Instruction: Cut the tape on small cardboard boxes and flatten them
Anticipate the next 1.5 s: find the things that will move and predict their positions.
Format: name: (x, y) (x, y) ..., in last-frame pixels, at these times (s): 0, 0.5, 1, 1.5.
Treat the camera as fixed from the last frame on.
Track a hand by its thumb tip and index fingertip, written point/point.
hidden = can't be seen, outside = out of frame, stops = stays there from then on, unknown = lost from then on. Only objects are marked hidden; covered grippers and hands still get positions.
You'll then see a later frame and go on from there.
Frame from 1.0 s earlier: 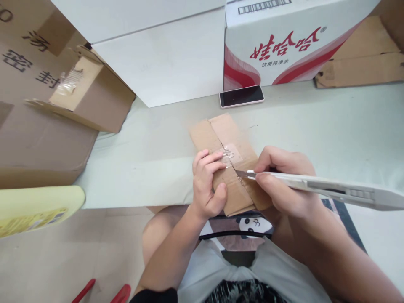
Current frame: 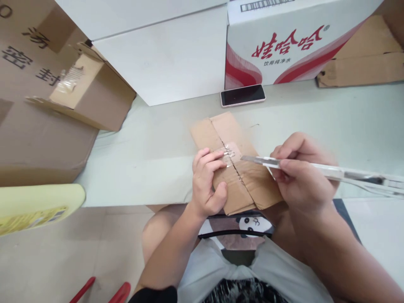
white utility knife: (319, 171) (299, 152) (267, 151) (273, 156)
small taped cardboard box: (232, 164) (214, 151) (199, 134) (198, 136)
left hand: (224, 181)/(227, 167) (204, 167)/(204, 156) (190, 155)/(177, 142) (197, 176)/(188, 152)
right hand: (275, 163)/(283, 164) (264, 136)/(272, 135) (247, 144)/(257, 143) (246, 150)/(262, 142)

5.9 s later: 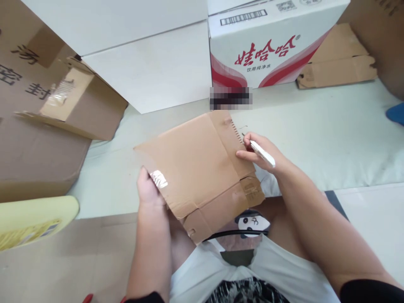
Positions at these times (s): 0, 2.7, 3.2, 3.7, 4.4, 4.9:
white utility knife: (260, 151) outside (350, 96) (321, 97) (212, 180) (210, 181)
small taped cardboard box: (201, 173) (337, 53) stops
small taped cardboard box: (81, 101) (81, 101) (81, 101) (81, 101) (81, 101) (97, 123)
left hand: (154, 161)/(169, 162) (164, 165)/(175, 164) (176, 160)/(183, 162) (165, 161)/(175, 162) (122, 142)/(133, 149) unknown
right hand: (235, 155)/(249, 147) (371, 99)/(392, 86) (328, 106)/(343, 95) (304, 101)/(313, 96) (210, 172)/(204, 172) (209, 172)/(203, 173)

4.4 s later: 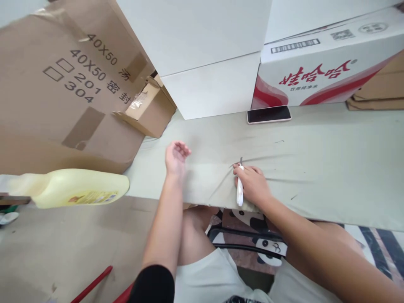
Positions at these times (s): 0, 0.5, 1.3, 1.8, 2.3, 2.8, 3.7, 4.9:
white utility knife: (240, 185) (238, 186) (255, 173) outside (320, 192) (346, 170) hidden (298, 170)
small taped cardboard box: (150, 109) (160, 125) (181, 162) (256, 179) (255, 157) (256, 149) (253, 151) (250, 158)
right hand: (240, 177)/(233, 176) (239, 177)/(232, 177) (247, 165)/(246, 161) (313, 173)/(333, 177) (292, 175)/(298, 170) (311, 149)/(333, 145) unknown

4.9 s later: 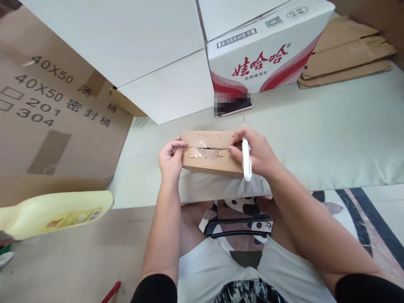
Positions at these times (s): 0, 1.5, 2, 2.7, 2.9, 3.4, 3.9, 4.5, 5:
white utility knife: (246, 157) (253, 155) (260, 152) (261, 149) (246, 163) (231, 174) (238, 173) (240, 171) (241, 167)
small taped cardboard box: (211, 153) (191, 138) (217, 140) (216, 147) (208, 151) (203, 159) (206, 167) stops
left hand: (183, 143)/(184, 146) (171, 158)/(184, 151) (199, 155)/(204, 165) (198, 159)/(189, 171) (185, 153)/(180, 164) (191, 170)/(197, 159) (195, 181)/(204, 161) (194, 172)/(199, 165) (195, 170)/(200, 168)
right hand: (230, 149)/(235, 144) (225, 158)/(231, 144) (232, 151)/(239, 140) (233, 147)/(238, 141) (221, 164)/(225, 154) (213, 172)/(218, 166) (212, 167)/(219, 168) (212, 165)/(220, 167) (208, 158)/(212, 149)

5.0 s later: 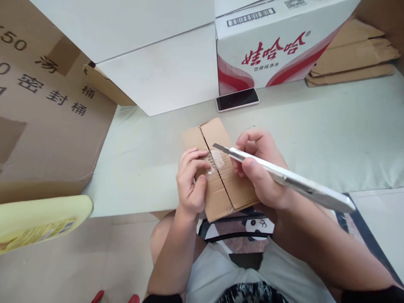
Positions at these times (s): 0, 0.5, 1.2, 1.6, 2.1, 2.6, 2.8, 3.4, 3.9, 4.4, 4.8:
white utility knife: (281, 175) (253, 182) (256, 181) stops
right hand: (235, 161)/(233, 148) (221, 165)/(225, 162) (221, 165)/(221, 164) (221, 167)/(221, 165) stops

